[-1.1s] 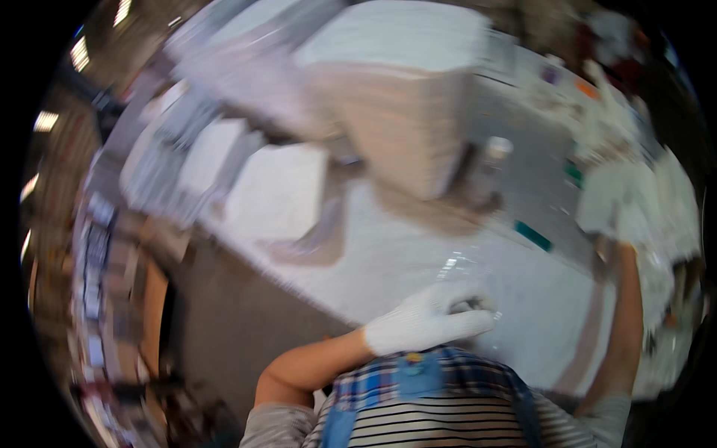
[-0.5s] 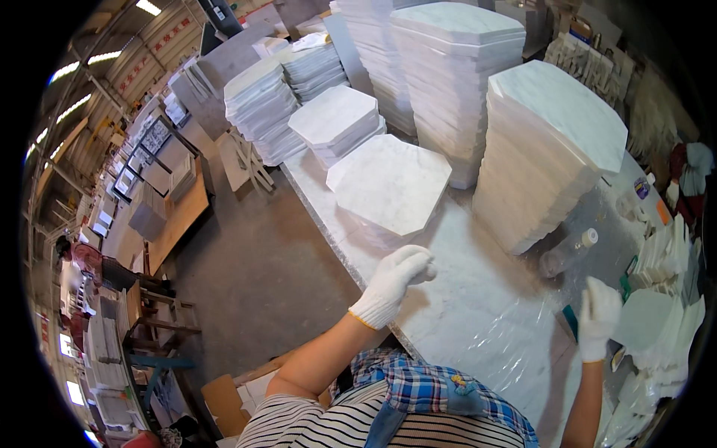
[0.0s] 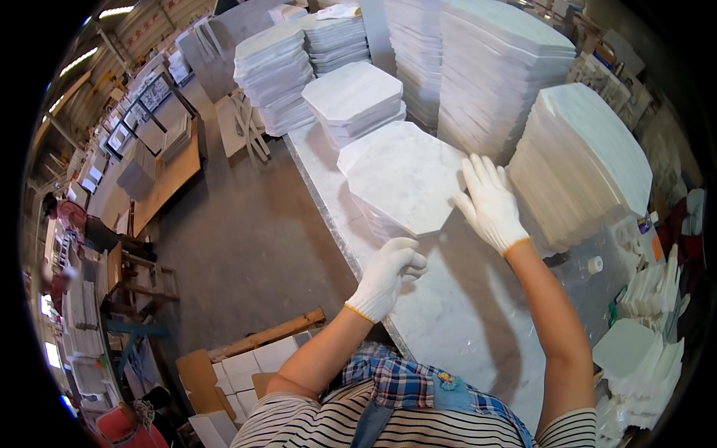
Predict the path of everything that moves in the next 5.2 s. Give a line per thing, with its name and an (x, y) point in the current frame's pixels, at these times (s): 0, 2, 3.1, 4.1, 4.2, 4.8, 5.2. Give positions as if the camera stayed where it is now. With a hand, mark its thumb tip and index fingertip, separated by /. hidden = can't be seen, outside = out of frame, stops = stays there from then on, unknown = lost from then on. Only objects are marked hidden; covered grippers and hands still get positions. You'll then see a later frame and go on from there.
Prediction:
white octagonal marble tile: (408, 179) (403, 184) (400, 253) (408, 256) (401, 256) (400, 272) (400, 274)
left hand: (412, 252)/(416, 248) (416, 248)/(416, 247) (375, 286)/(381, 265) (426, 285)/(425, 252) (425, 279)/(424, 246) (408, 277)/(409, 254) (408, 276)/(409, 253)
right hand: (456, 197)/(469, 164) (435, 176)/(450, 152) (451, 254)/(440, 246) (416, 367)/(406, 340) (461, 311)/(468, 263) (556, 30)/(553, 33) (550, 21)/(559, 35)

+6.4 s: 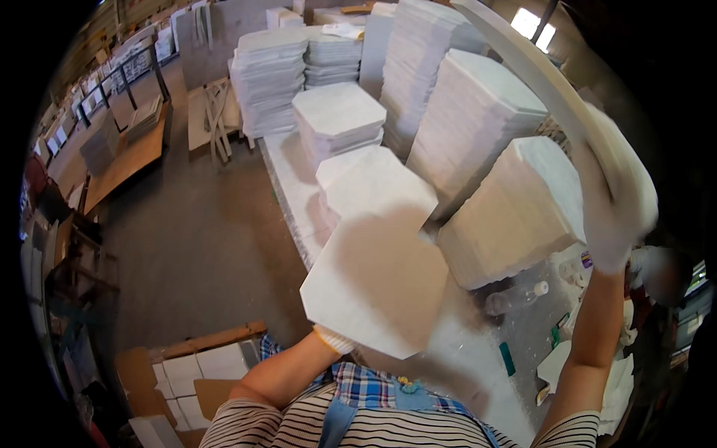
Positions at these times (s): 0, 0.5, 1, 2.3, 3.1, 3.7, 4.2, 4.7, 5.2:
white octagonal marble tile: (375, 286) (365, 326) (364, 344) (416, 321) (410, 321) (403, 311) (431, 386) (412, 397) (417, 394)
white octagonal marble tile: (538, 73) (421, 305) (391, 336) (423, 314) (417, 316) (412, 306) (434, 385) (414, 397) (419, 393)
left hand: (387, 293)/(390, 260) (390, 342)/(396, 311) (387, 339)/(397, 340) (388, 312)/(384, 281) (384, 307)/(379, 283) (376, 292)/(374, 274) (435, 359)/(409, 350) (417, 373)/(389, 361) (417, 371)/(390, 360)
right hand: (576, 152)/(584, 122) (440, 344)/(452, 321) (376, 364)/(386, 349) (464, 338)/(456, 325) (472, 333)/(437, 324) (429, 348)/(435, 341) (430, 419)/(427, 414) (420, 428)/(416, 430) (425, 422)/(420, 428)

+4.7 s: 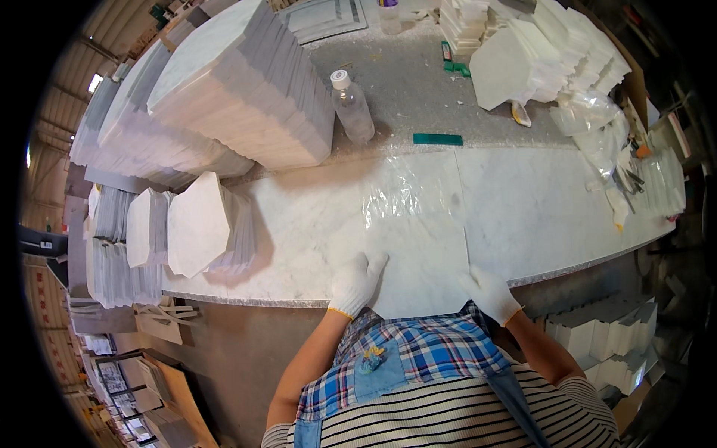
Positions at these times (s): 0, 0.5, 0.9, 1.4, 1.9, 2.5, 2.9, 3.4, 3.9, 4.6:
white octagonal marble tile: (418, 269) (418, 261) (417, 261) (417, 261) (417, 261) (417, 261) (417, 264) (413, 256) (404, 212) (404, 211)
white octagonal marble tile: (418, 267) (418, 259) (417, 260) (417, 260) (417, 260) (417, 260) (417, 264) (413, 257) (405, 214) (404, 213)
clear plastic film sheet: (410, 196) (410, 196) (410, 196) (413, 183) (404, 182) (417, 256) (415, 259) (412, 252) (404, 213) (405, 214)
flat green rectangular tool: (438, 139) (438, 139) (438, 139) (437, 129) (455, 125) stops
left hand: (385, 256)/(365, 272) (386, 253)/(366, 270) (366, 194)/(348, 192) (361, 149)/(356, 150) (361, 184)/(361, 182) (375, 290)/(378, 283) (383, 315)/(387, 296) (380, 303)/(385, 291) (375, 261)/(377, 248) (402, 313)/(398, 301)
right hand: (462, 276)/(467, 277) (458, 268)/(469, 271) (454, 213)/(460, 204) (443, 144)/(437, 137) (432, 146)/(424, 125) (457, 287)/(451, 284) (458, 297)/(452, 292) (454, 290)/(449, 280) (447, 252)/(438, 236) (447, 252)/(437, 235)

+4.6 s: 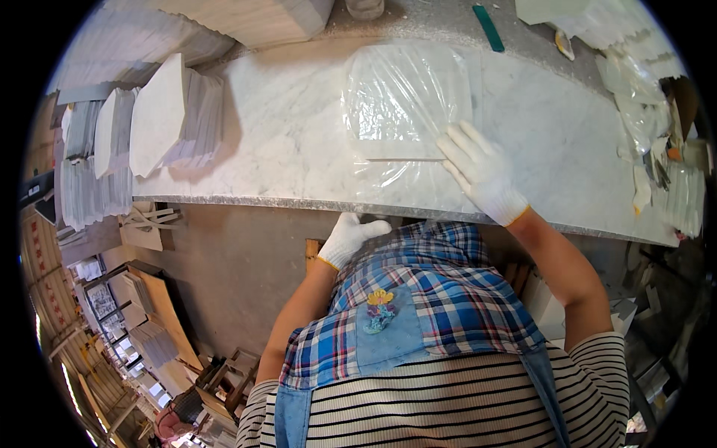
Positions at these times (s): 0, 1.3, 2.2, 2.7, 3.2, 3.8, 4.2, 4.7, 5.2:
white octagonal marble tile: (407, 103) (409, 100) (403, 98) (440, 62) (415, 99) (386, 145) (368, 173) (353, 263) (354, 301)
white octagonal marble tile: (407, 105) (409, 102) (403, 100) (440, 62) (415, 99) (386, 145) (368, 173) (353, 263) (354, 301)
clear plastic film sheet: (407, 106) (406, 98) (403, 95) (441, 61) (415, 97) (386, 142) (368, 170) (353, 257) (354, 295)
left hand: (384, 226)/(382, 210) (365, 93)/(394, 101) (437, 122)/(439, 85) (449, 99)/(434, 58) (389, 108)/(365, 77) (359, 179)/(373, 162) (378, 196)/(392, 177) (360, 284)/(357, 264) (361, 330)/(356, 314)
right hand: (452, 164)/(443, 140) (436, 137)/(429, 120) (444, 65)/(443, 58) (429, 49)/(427, 27) (408, 49)/(408, 34) (403, 60)/(395, 44) (379, 129)/(372, 111) (338, 224)/(315, 205) (318, 280)/(329, 264)

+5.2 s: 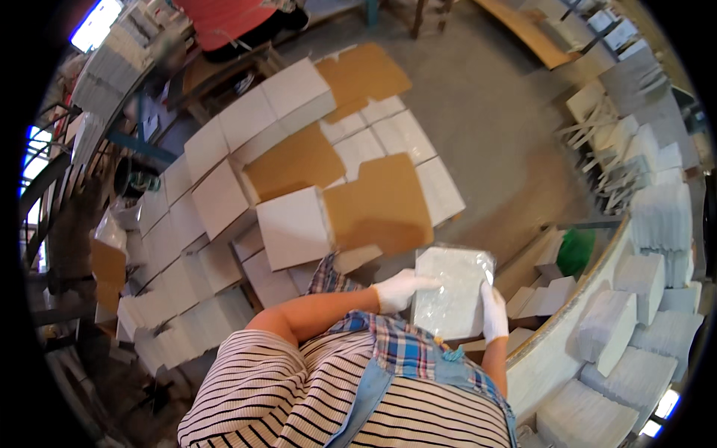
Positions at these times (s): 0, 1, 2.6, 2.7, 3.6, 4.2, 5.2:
white octagonal marble tile: (451, 291) (348, 221) hidden hidden hidden hidden hidden
white octagonal marble tile: (451, 291) (348, 221) hidden hidden hidden hidden hidden
clear plastic film sheet: (451, 291) (348, 222) hidden hidden hidden hidden hidden
left hand: (438, 284)/(445, 283) (344, 257)/(360, 264) (364, 262)/(364, 270) (365, 260)/(362, 268) (438, 273)/(430, 275) (501, 380)/(493, 373) (473, 438)/(468, 433)
right hand: (486, 285)/(478, 291) (366, 201)/(373, 213) (427, 261)/(428, 261) (439, 268)/(440, 268) (492, 409)/(494, 403) outside outside

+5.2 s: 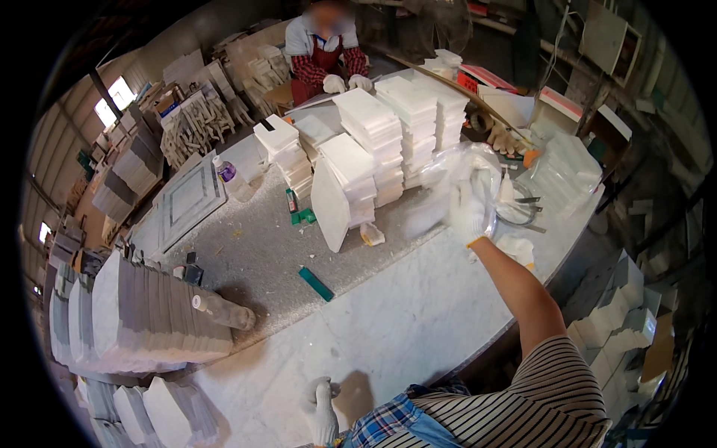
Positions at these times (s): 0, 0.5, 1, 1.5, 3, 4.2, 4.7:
clear plastic film sheet: (446, 202) (389, 275) (362, 305) (349, 319) (215, 365) outside (289, 422)
left hand: (324, 384)/(328, 379) (367, 321)/(330, 282) (320, 314)/(313, 306) (315, 321)/(312, 313) (190, 398)/(198, 388) (205, 361)/(205, 358) (274, 349)/(265, 341)
right hand: (450, 189)/(453, 186) (368, 279)/(368, 276) (528, 426)/(543, 423) (486, 447)/(481, 447) (313, 264)/(303, 250) (371, 447)/(370, 444) (374, 438)/(375, 433)

